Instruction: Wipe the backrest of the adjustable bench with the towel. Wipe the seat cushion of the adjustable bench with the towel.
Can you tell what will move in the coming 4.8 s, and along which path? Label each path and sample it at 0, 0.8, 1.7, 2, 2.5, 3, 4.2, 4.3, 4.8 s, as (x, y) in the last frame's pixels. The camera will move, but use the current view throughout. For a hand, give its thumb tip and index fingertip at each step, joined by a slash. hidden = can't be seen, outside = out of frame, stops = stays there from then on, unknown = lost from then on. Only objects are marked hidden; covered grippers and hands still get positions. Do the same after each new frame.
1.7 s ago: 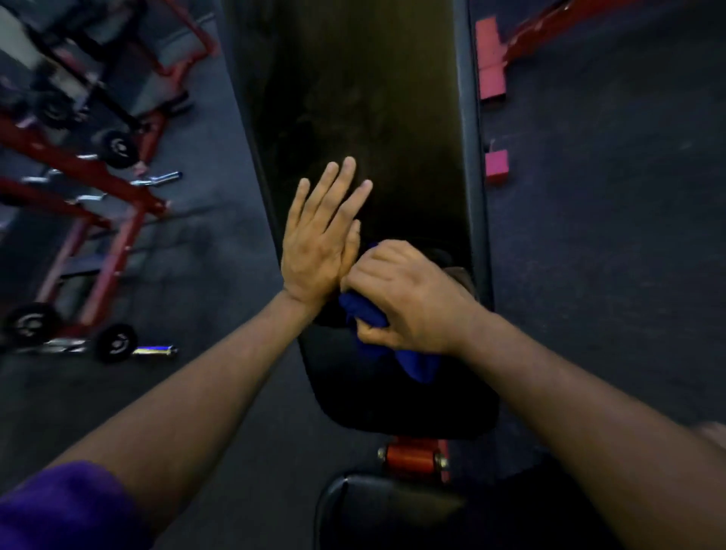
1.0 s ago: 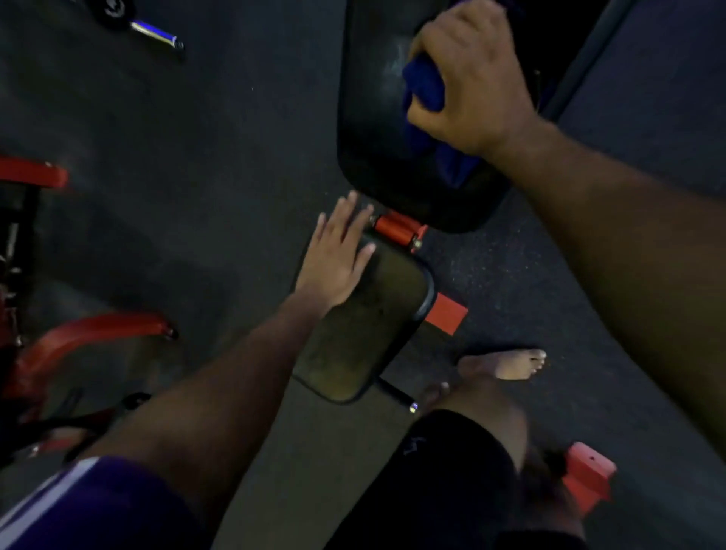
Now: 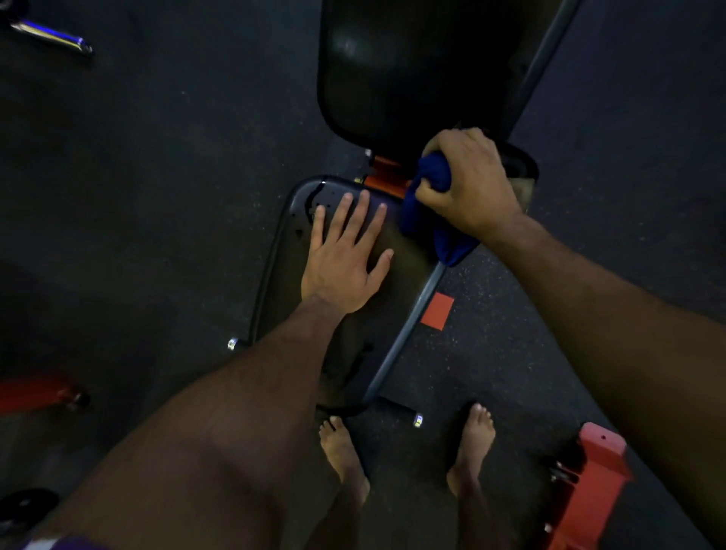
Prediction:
blue and black towel: (437, 210) (428, 284) (440, 292) (481, 392) hidden hidden hidden hidden hidden
right hand: (423, 188)/(429, 164) (430, 269)/(449, 248) (447, 271)/(465, 253) (503, 385)/(521, 362) unknown

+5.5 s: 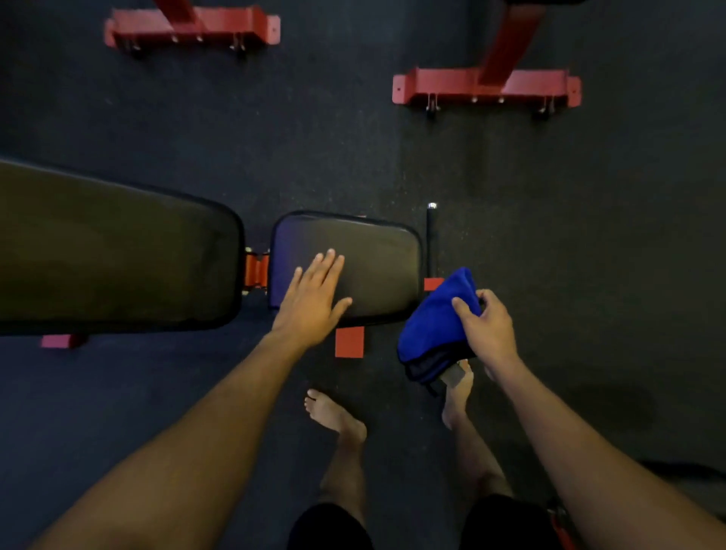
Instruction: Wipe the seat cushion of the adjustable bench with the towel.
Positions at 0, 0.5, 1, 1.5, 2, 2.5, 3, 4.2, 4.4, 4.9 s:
blue and black towel: (438, 327) (412, 240) (412, 293) (419, 269) (398, 209) (386, 220) (282, 217) (406, 223) (434, 252) (421, 291)
left hand: (349, 295)/(337, 252) (353, 277)/(343, 245) (352, 277)/(342, 245) (351, 278)/(342, 246) (352, 278)/(342, 244) (332, 277)/(324, 249) stops
right hand: (456, 296)/(459, 301) (407, 237)/(413, 232) (405, 296)/(423, 273) (414, 275)/(426, 256) (397, 212)/(396, 187) (384, 232)/(375, 218) (281, 216)/(273, 209) (398, 221)/(396, 215) (435, 238)/(434, 236) (427, 282)/(430, 276)

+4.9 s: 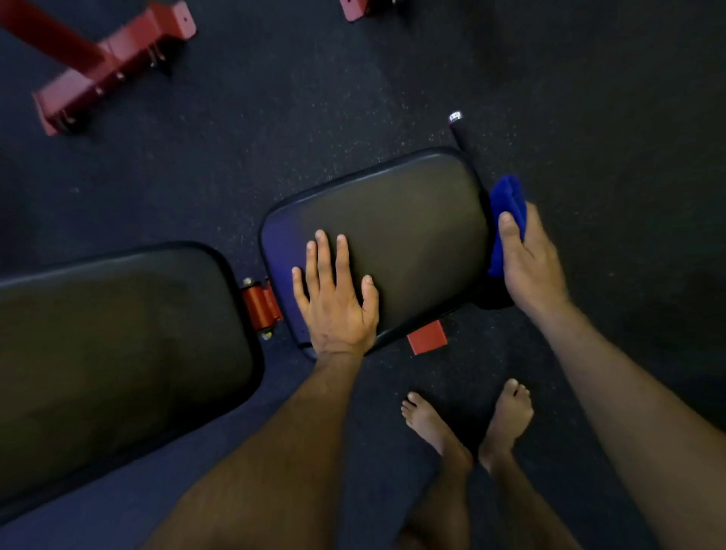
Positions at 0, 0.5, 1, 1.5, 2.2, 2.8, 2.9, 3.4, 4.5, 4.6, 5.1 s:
blue and black towel: (503, 232) (505, 282) (478, 316) (472, 299) (487, 273) (338, 362) (358, 343) (428, 309) (267, 284) (269, 295) (260, 291)
left hand: (362, 278)/(334, 241) (366, 281)/(338, 241) (380, 293)/(390, 235) (379, 281)/(403, 234) (377, 279)/(403, 235) (377, 282)/(403, 237) (377, 282)/(403, 237) (377, 282)/(403, 237) (347, 286)/(386, 248) (347, 289)/(386, 251) (306, 263)/(354, 238)
right hand: (509, 214)/(507, 203) (495, 271)/(527, 252) (485, 299)/(498, 298) (471, 299)/(514, 290) (484, 281)/(522, 270) (327, 361)/(364, 347) (352, 340)/(390, 333) (413, 320)/(454, 311) (225, 276)/(231, 267) (228, 295)/(241, 274) (246, 307)/(250, 291)

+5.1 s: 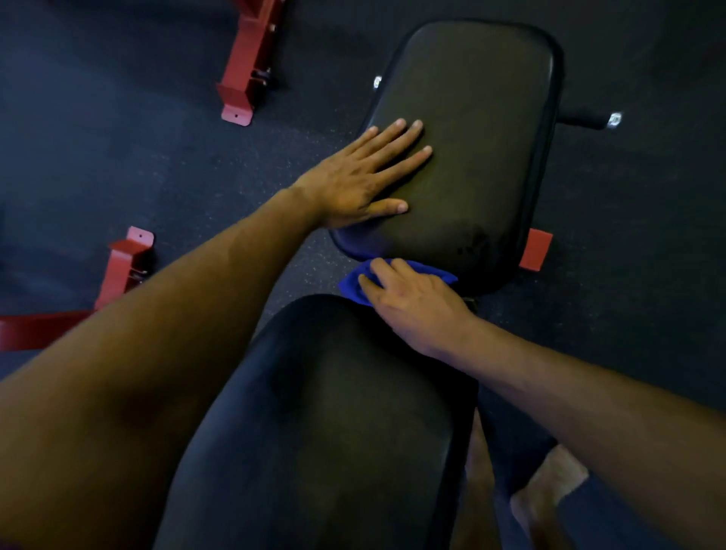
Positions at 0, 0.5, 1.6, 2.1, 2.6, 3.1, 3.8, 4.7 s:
blue and black towel: (386, 276) (416, 289) (466, 239) (358, 208) (429, 242) (445, 245) (494, 59) (513, 48)
left hand: (402, 206)/(418, 150) (404, 203)/(414, 150) (365, 269)/(342, 226) (354, 322)/(337, 277) (359, 321)/(348, 278) (348, 303)/(330, 258) (398, 168)/(380, 131) (399, 171)/(377, 131)
right hand: (388, 300)/(378, 285) (428, 317)/(418, 297) (442, 275)/(441, 230) (336, 247)/(317, 214) (410, 262)/(388, 233) (458, 268)/(419, 237) (474, 75)/(482, 30) (503, 93)/(496, 46)

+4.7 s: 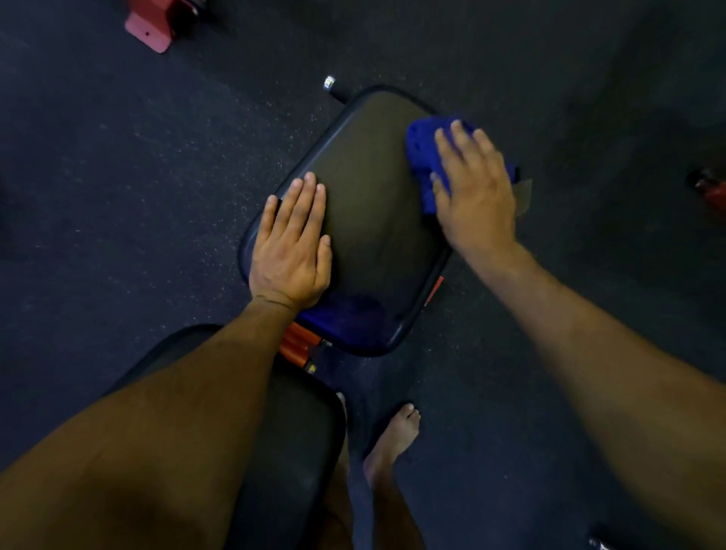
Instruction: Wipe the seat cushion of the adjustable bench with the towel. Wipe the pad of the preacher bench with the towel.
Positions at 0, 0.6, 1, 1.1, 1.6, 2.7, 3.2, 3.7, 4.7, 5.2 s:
blue and black towel: (448, 162) (433, 138) (431, 112) (403, 132) (343, 188) (365, 165) (331, 245) (500, 360) hidden hidden
left hand: (323, 234)/(311, 185) (320, 235)/(308, 186) (314, 264)/(267, 237) (332, 299)/(278, 287) (285, 373)/(245, 343) (276, 400)/(232, 369) (281, 403)/(231, 370) (385, 469)/(294, 401) unknown
right hand: (430, 196)/(436, 151) (439, 146)/(438, 105) (424, 112)/(417, 78) (391, 128)/(378, 96) (295, 253)/(270, 219) (340, 212)/(312, 175) (337, 304)/(287, 289) (479, 343)/(409, 349) unknown

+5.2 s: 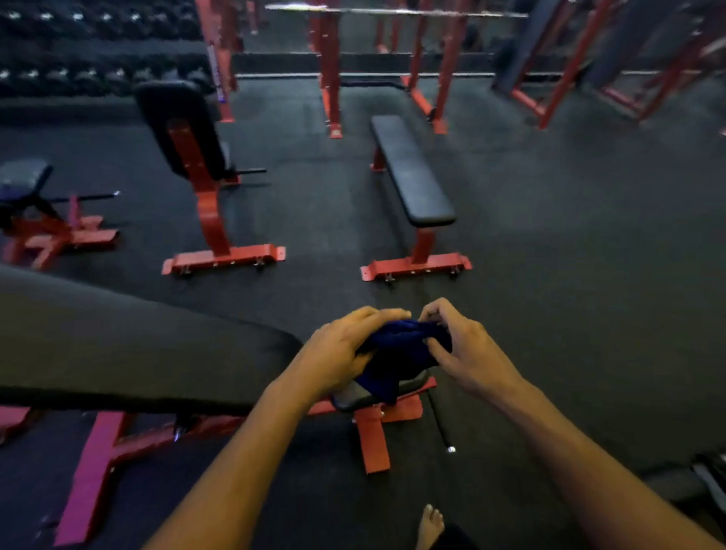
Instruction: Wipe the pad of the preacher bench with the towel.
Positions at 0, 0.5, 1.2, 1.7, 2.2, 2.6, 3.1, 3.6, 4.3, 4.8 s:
blue and black towel: (397, 354) (596, 339) (574, 232) (482, 154) (418, 113) (362, 106) (301, 76) (272, 62) (224, 64) (175, 46)
left hand: (387, 348)/(415, 312) (575, 315)/(598, 310) (546, 225)/(544, 215) (461, 152)/(462, 145) (401, 110)/(400, 103) (344, 105)/(344, 99) (286, 71)/(288, 64) (252, 58)/(251, 55) (180, 66)/(167, 67) (176, 72)/(162, 76)
right hand: (438, 343)/(432, 327) (637, 354)/(635, 342) (595, 222)/(592, 219) (499, 154)/(495, 151) (427, 112)/(415, 104) (363, 95)/(355, 92) (307, 74)/(299, 68) (269, 58)/(270, 58) (215, 61)/(214, 61) (166, 47)/(168, 42)

